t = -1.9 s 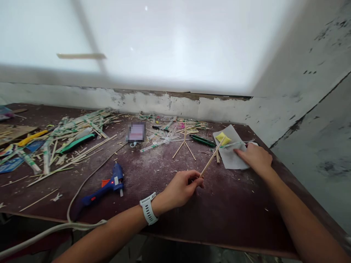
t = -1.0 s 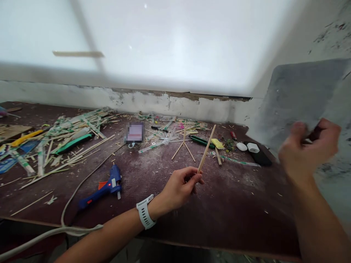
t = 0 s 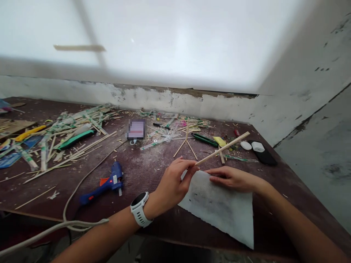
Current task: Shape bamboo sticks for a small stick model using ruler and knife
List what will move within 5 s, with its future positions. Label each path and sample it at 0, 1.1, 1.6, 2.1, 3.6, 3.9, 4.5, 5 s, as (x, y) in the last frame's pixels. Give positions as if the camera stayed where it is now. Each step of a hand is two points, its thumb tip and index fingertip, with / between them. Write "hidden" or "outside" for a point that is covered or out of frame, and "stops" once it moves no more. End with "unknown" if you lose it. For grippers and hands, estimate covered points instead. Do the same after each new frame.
pair of bamboo sticks: (222, 149) (264, 147) (218, 157) (213, 161) (219, 162) (213, 165) (216, 161) (231, 150)
gray sandpaper sheet: (220, 206) (213, 190) (216, 200) (216, 201) (218, 200) stops
left hand: (197, 169)/(200, 169) (195, 172)/(196, 171) (204, 200)/(204, 193) (211, 218)/(206, 179) (231, 239)/(214, 199) (222, 247)/(214, 199) (224, 250)/(215, 200) (223, 248)/(221, 210)
right hand: (209, 180)/(200, 179) (235, 151)/(234, 154) (208, 167)/(209, 167) (204, 178)/(203, 177) (204, 176)/(205, 178) (203, 174)/(204, 176) (208, 174)/(210, 176) (215, 164)/(217, 166)

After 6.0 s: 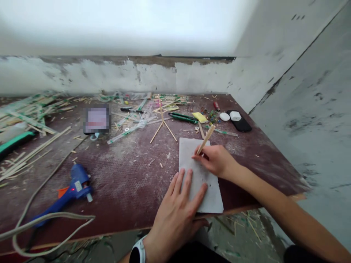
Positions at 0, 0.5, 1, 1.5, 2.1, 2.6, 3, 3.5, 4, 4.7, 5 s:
pair of bamboo sticks: (205, 141) (211, 145) (208, 134) (202, 141) (204, 142) (204, 140) (201, 150) (207, 140) (209, 130) (201, 147) (200, 151)

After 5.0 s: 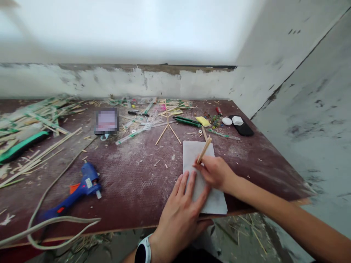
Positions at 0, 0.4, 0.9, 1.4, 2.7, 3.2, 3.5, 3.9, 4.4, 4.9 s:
pair of bamboo sticks: (203, 152) (208, 142) (217, 132) (213, 138) (205, 140) (210, 132) (211, 134) (207, 138) (210, 132) (204, 143)
left hand: (211, 222)/(210, 183) (211, 221)/(210, 183) (208, 220)/(211, 184) (208, 218)/(211, 184) (203, 218)/(210, 184) (208, 218)/(210, 184) (209, 219)/(211, 184) (205, 218)/(210, 184) stops
right hand: (199, 157)/(198, 157) (198, 155)/(198, 154) (208, 138)/(210, 142) (197, 154)/(199, 155) (196, 152)/(196, 153) (196, 152)/(197, 153) (195, 153)/(197, 154) stops

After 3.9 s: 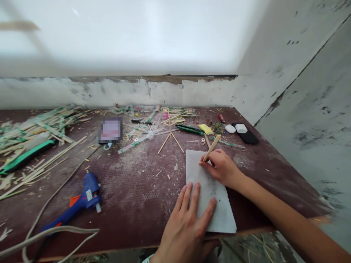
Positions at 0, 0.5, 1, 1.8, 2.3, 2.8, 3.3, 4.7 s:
pair of bamboo sticks: (211, 149) (214, 143) (208, 154) (218, 145) (212, 155) (212, 149) (210, 147) (218, 145)
left hand: (211, 239)/(216, 199) (212, 240)/(217, 199) (213, 238)/(216, 199) (217, 241)/(217, 199) (213, 240)/(216, 200) (214, 241)/(217, 199) (215, 242)/(217, 199) (227, 260)/(217, 197)
right hand: (199, 164)/(201, 165) (200, 163)/(201, 165) (198, 164)/(199, 166) (201, 164)/(202, 167) (199, 170)/(200, 171) (207, 161)/(208, 159) (200, 166)/(200, 167) (205, 157)/(203, 157)

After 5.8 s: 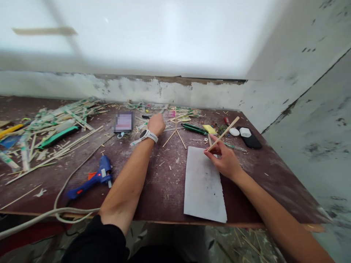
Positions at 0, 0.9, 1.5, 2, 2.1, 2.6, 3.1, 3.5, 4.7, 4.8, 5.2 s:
pair of bamboo sticks: (223, 134) (218, 138) (202, 153) (195, 172) (192, 169) (208, 156) (211, 142) (225, 145) (232, 127) (226, 129) (199, 140)
gray sandpaper sheet: (204, 183) (204, 183) (204, 183) (204, 183) (204, 183) (204, 183) (207, 180) (196, 160) (215, 123) (214, 124) (213, 128)
clear plastic ruler: (162, 117) (191, 189) (197, 189) (197, 189) (197, 189) (197, 189) (200, 165) (184, 158) (185, 169) (184, 169) (172, 166)
left hand: (162, 123)/(162, 120) (190, 182)/(195, 176) (196, 189)/(205, 180) (189, 178)/(193, 175) (186, 169)/(187, 166) (203, 172)/(188, 146) (192, 178)/(199, 163) (179, 169)/(175, 156) (183, 189)/(187, 185) (184, 189)/(187, 184) (181, 181)/(178, 178)
right hand: (205, 152)/(207, 135) (205, 159)/(210, 134) (198, 189)/(192, 153) (200, 173)/(196, 167) (203, 174)/(199, 173) (205, 161)/(206, 170) (215, 149)/(213, 150) (216, 160)/(216, 162) (215, 121)/(225, 124) unknown

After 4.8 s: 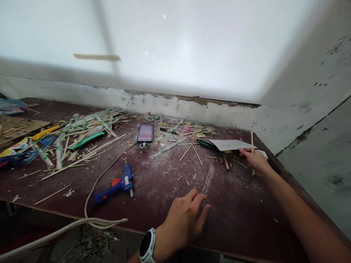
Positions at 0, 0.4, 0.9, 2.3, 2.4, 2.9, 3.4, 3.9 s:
pair of bamboo sticks: (247, 149) (223, 157) (221, 183) (220, 182) (220, 183) (221, 191) (219, 207) (220, 206)
clear plastic ruler: (207, 184) (199, 180) (202, 178) (202, 186) (202, 186) (202, 188) (209, 193) (206, 194)
left hand: (205, 206)/(207, 201) (204, 197)/(200, 194) (201, 193)/(203, 192) (209, 207)/(211, 204) (209, 207)/(211, 204) (209, 206)/(211, 204) (218, 221)/(212, 206) (217, 231)/(211, 206)

